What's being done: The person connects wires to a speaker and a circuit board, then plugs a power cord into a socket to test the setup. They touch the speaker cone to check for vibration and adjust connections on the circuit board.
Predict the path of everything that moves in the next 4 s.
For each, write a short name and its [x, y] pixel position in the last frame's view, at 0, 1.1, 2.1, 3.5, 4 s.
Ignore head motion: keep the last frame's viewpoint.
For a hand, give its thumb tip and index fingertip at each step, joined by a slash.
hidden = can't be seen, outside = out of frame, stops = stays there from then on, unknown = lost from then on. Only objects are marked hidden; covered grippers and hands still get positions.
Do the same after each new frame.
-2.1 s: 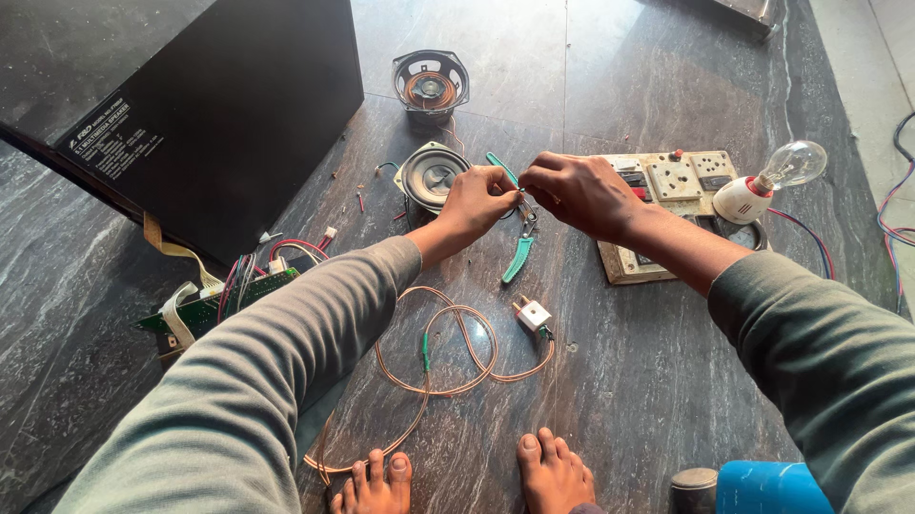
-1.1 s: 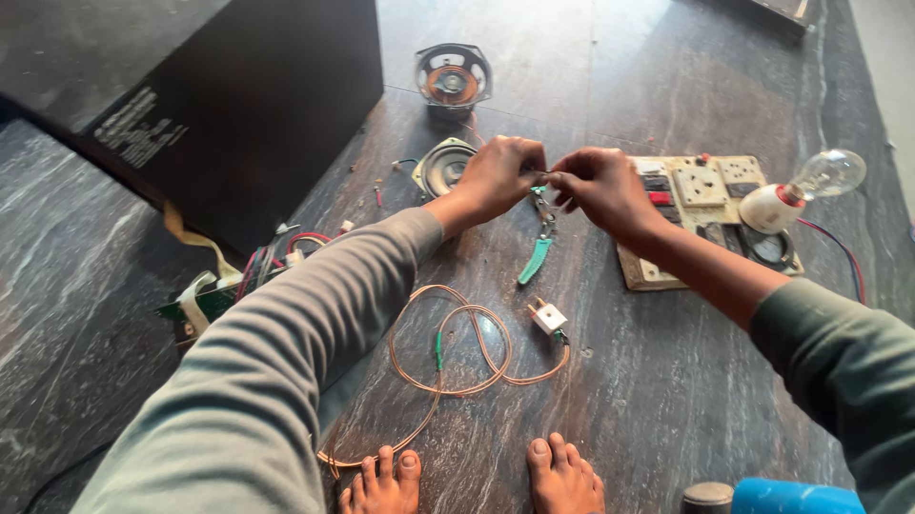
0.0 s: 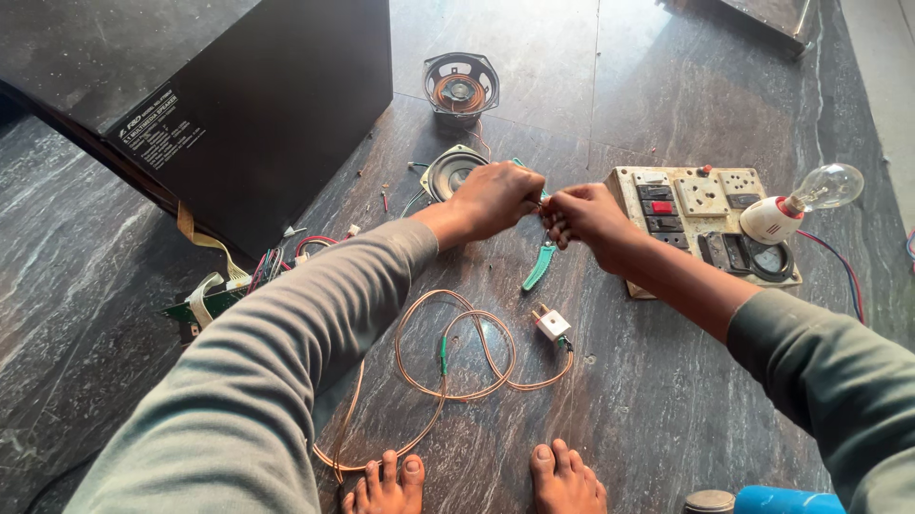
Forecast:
small speaker with pale square frame: [453, 174] [453, 174] [453, 174] [453, 174] [527, 162]
thin dark green audio cable: [540, 204] [542, 221] [537, 231] [416, 304] [416, 294]
left hand: [536, 203]/[529, 197] [537, 221]/[531, 216] [532, 233]/[524, 231] [520, 299]/[511, 302] [513, 284]/[503, 291]
right hand: [545, 199]/[540, 216] [556, 223]/[550, 218] [545, 221]/[543, 238] [496, 142]/[493, 155] [606, 93]/[593, 106]

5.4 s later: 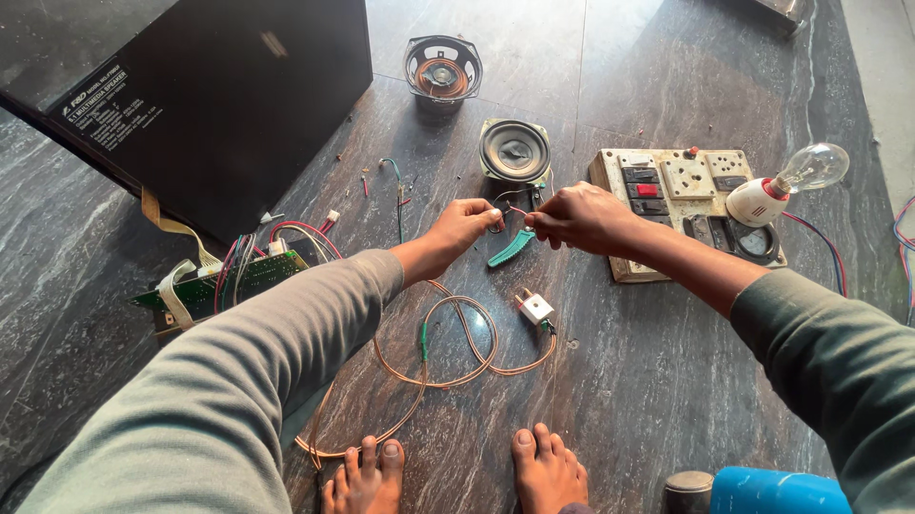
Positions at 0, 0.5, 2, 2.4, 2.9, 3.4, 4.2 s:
thin dark green audio cable: [493, 218] [500, 205] [485, 253] [516, 207] [515, 186] [517, 192] [518, 170]
left hand: [501, 213]/[503, 227] [505, 199]/[509, 215] [523, 201]/[527, 200] [519, 204]/[523, 205] [520, 192]/[523, 201] [521, 196]/[525, 204] [521, 170]/[525, 171]
right hand: [528, 220]/[548, 239] [532, 208]/[530, 220] [529, 198]/[529, 203] [523, 206]/[538, 208] [537, 198]/[520, 184] [529, 202]/[521, 201] [535, 177]/[537, 168]

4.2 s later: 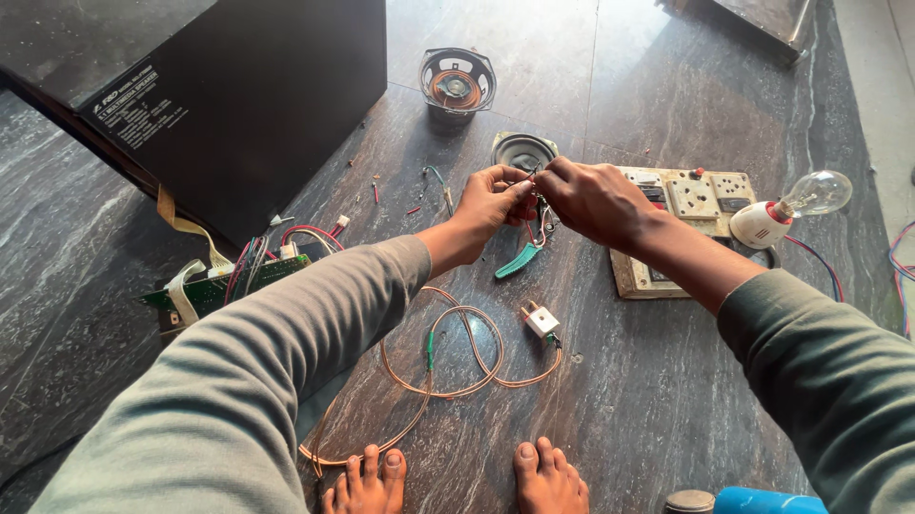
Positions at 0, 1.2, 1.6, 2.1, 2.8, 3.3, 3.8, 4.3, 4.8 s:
thin dark green audio cable: [525, 183] [540, 193] [526, 190] [523, 184] [535, 202] [519, 190] [517, 207] [516, 201] [518, 189]
left hand: [528, 183]/[531, 184] [539, 190]/[540, 195] [524, 188]/[522, 187] [523, 186]/[525, 192] [531, 199]/[528, 198] [521, 188]/[520, 192] [517, 199]/[516, 198] [511, 197]/[512, 198] [525, 178]/[526, 191]
right hand: [542, 191]/[545, 181] [550, 206]/[561, 198] [542, 206]/[539, 200] [533, 197]/[539, 189] [544, 201]/[540, 215] [535, 204]/[538, 188] [528, 208]/[534, 224] [521, 208]/[520, 205] [526, 197]/[521, 189]

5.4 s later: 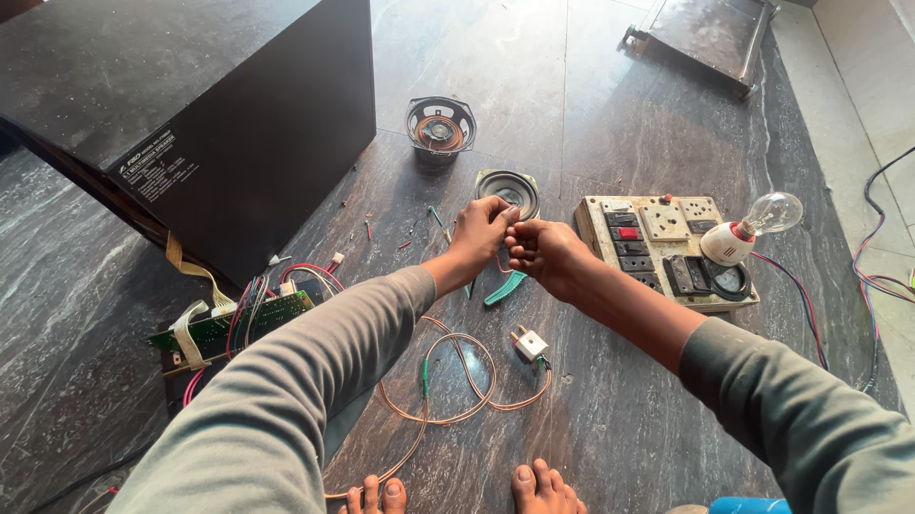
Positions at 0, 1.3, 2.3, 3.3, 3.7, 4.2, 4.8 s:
thin dark green audio cable: [508, 223] [470, 287] [457, 273] [455, 290] [447, 299] [447, 299] [431, 304]
white plug with copper-coloured power cord: [530, 344] [530, 344] [514, 353] [610, 307] [660, 273] [678, 276] [660, 275]
left hand: [514, 212]/[512, 220] [516, 206]/[510, 211] [479, 220]/[468, 199] [452, 264]/[446, 260] [430, 284]/[469, 261] [416, 286]/[424, 281] [424, 236]/[400, 218]
right hand: [522, 225]/[514, 235] [521, 217]/[527, 223] [514, 375]/[520, 336] [600, 318]/[609, 314] [656, 279]/[666, 258] [674, 282]/[684, 261] [667, 282]/[668, 260]

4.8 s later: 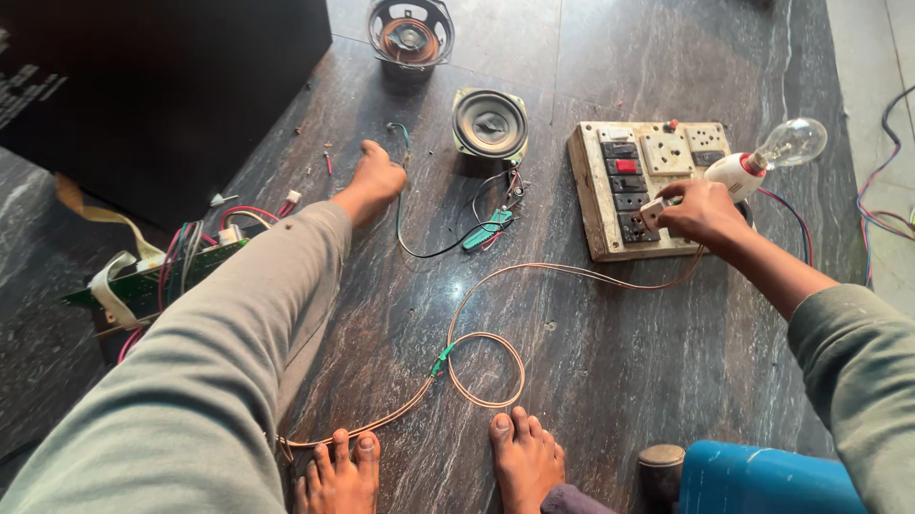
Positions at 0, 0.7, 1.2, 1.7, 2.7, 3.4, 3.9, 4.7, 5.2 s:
thin dark green audio cable: [406, 247] [405, 248] [378, 259] [389, 260] [371, 256] [403, 263] [370, 285] [350, 273] [353, 265]
white plug with copper-coloured power cord: [655, 213] [651, 220] [434, 360] stops
green circuit board on black panel: [150, 281] [150, 281] [150, 281] [150, 281] [227, 267] [237, 261] [236, 262] [205, 249] [204, 253]
left hand: [400, 168]/[373, 148] [392, 134]/[389, 143] [370, 152]/[369, 155] [424, 160]/[446, 157] [181, 208]/[183, 206] [177, 242]/[182, 256] [158, 245]/[133, 236] [165, 244]/[156, 229] [154, 210]/[138, 177]
right hand: [659, 219]/[663, 194] [645, 227]/[665, 228] [419, 88]/[444, 105] [412, 122]/[409, 122] [273, 154]/[264, 157] [314, 186]/[328, 186] [301, 195]/[305, 204] [283, 205]/[268, 192] [296, 179]/[285, 168]

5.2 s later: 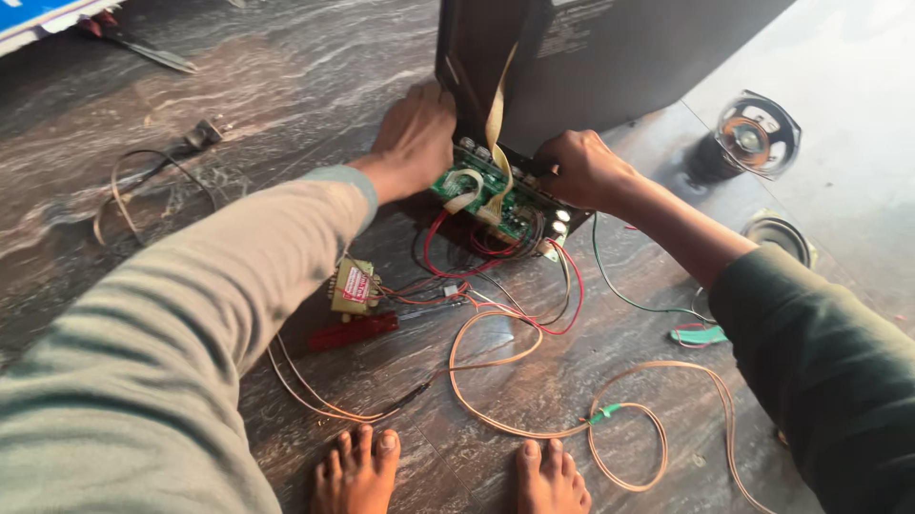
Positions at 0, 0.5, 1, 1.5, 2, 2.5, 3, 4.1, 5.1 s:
thin dark green audio cable: [612, 288] [620, 275] [617, 281] [611, 296] [622, 262] [621, 251] [613, 226] [595, 259] [604, 179]
left hand: [439, 134]/[449, 106] [494, 167]/[490, 143] [493, 165]/[495, 136] [513, 167]/[506, 142] [508, 169]/[511, 143] [506, 169]/[508, 143] [502, 170]/[506, 141] [505, 168]/[514, 140] [508, 152]/[499, 136]
right hand: [542, 180]/[538, 166] [551, 168]/[540, 155] [553, 167]/[554, 150] [571, 175]/[567, 167] [484, 295]/[501, 262] [466, 300]/[445, 257] [525, 262]/[494, 239] [463, 274]/[455, 234] [594, 187]/[608, 197]

